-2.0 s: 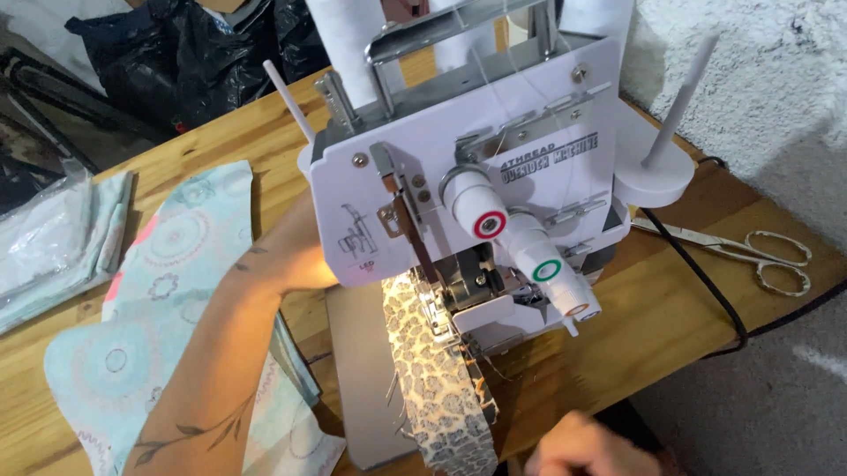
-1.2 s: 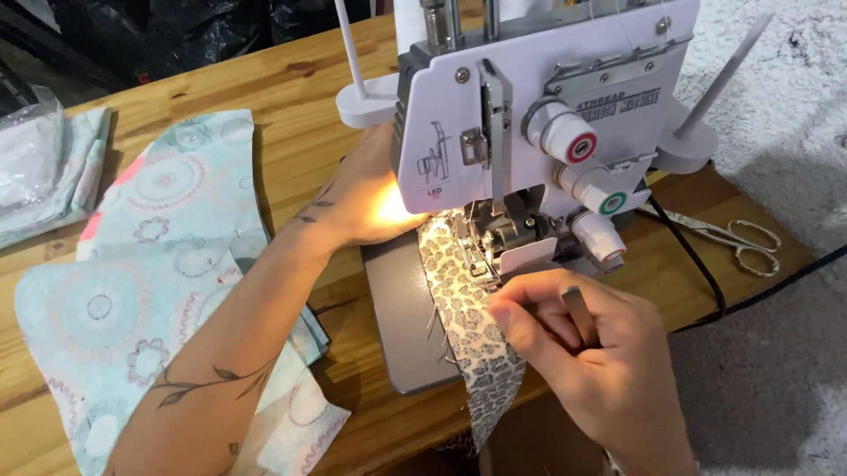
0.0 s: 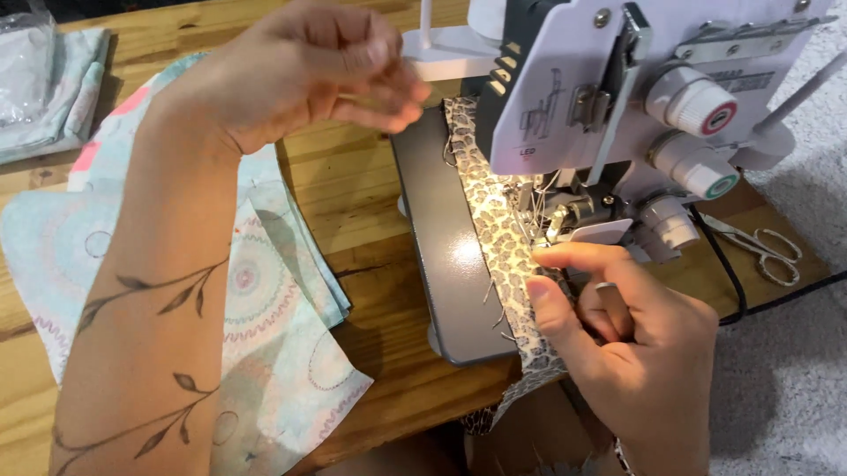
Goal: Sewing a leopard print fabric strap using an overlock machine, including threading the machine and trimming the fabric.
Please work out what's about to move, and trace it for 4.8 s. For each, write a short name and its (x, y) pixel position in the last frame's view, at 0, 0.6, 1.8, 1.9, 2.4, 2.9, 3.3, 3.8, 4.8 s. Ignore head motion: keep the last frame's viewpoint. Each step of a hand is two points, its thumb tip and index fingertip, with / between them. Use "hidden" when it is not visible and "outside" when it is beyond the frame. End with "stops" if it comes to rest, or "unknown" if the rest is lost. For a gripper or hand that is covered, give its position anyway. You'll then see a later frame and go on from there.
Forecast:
leopard print fabric strap: (511, 264) (514, 279) (535, 274) (536, 273) (525, 268) (516, 268) stops
metal tweezers: (613, 307) (653, 375) (739, 220) (675, 237) (670, 220) (666, 224) (642, 229) (651, 232) (639, 234)
left hand: (388, 56)/(402, 83) (472, 164)/(418, 170) (508, 150)/(480, 143) (507, 149)/(482, 144) (479, 140)/(453, 133) (500, 74)/(466, 107) (497, 57)/(544, 55) (463, 146)/(455, 153) (474, 121)/(461, 122)
right hand: (540, 282)/(542, 266) (667, 347)/(630, 343) (772, 268)/(735, 282) (734, 256)/(699, 299) (668, 244)/(724, 242) (661, 236)/(714, 250) (627, 224)/(658, 235) (633, 227)/(672, 243) (618, 207)/(637, 240)

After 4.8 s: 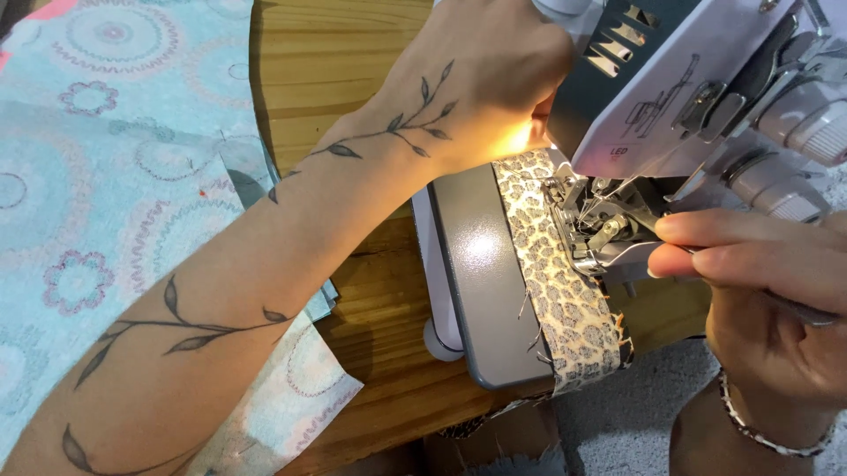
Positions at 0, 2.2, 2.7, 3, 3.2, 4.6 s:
metal tweezers: (715, 262) hidden (810, 430) (836, 319) (821, 316) (694, 285)
left hand: (514, 103)/(506, 102) (603, 24)/(567, 90) (567, 39)/(553, 49) (489, 66)/(456, 65) (500, 139)/(507, 134) (711, 445)/(661, 343)

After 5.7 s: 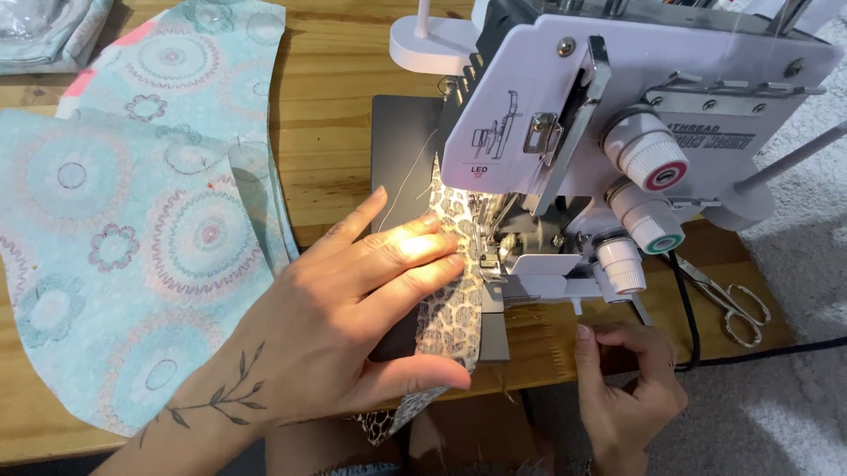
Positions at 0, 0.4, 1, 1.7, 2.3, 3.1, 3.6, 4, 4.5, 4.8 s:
leopard print fabric strap: (450, 301) (444, 304) (427, 320) (409, 311) (376, 268) (266, 337) outside outside (315, 381) (321, 333)
silver scissors: (715, 291) (715, 291) (715, 291) (708, 290) (792, 349) (396, 392) (344, 333) (761, 363) (733, 335) (694, 297)
left hand: (461, 388)/(460, 264) (472, 402)/(457, 233) (468, 275)/(453, 217) (436, 238)/(422, 203) (414, 152)/(364, 129) (284, 150)/(261, 167) (169, 239)/(148, 275) (224, 326)/(206, 291) (480, 241)/(463, 203) (437, 181)/(429, 165)
right hand: (586, 326)/(601, 338) (586, 326)/(599, 339) (614, 360)/(608, 364) (738, 319)/(737, 311) (758, 404)/(792, 419) outside (319, 423)/(334, 425) (717, 462)/(665, 468) (758, 395)/(765, 390) (753, 334)/(747, 315)

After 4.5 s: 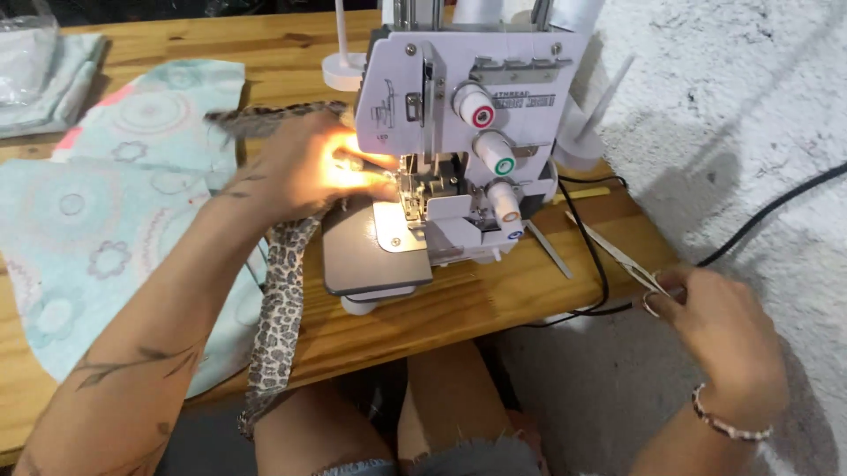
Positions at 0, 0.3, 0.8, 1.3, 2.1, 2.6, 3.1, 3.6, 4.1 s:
leopard print fabric strap: (283, 278) (287, 264) (271, 270) (225, 276) (581, 395) outside (514, 411) (399, 452) hidden
silver scissors: (630, 266) (600, 245) (609, 249) stops
left hand: (399, 192)/(388, 173) (369, 162)/(363, 153) (340, 143)/(344, 154) (284, 164)/(292, 162) outside/(477, 406) (399, 394)/(395, 348) (535, 455)/(540, 442) (317, 409)/(306, 374) (241, 407)/(206, 332)
right hand: (644, 299)/(655, 300) (636, 256)/(633, 246) (598, 246)/(613, 239) (517, 308)/(522, 290) (624, 381)/(652, 367) (599, 429)/(605, 405) (525, 413)/(530, 375) (502, 416)/(518, 395) (425, 393)/(455, 383)

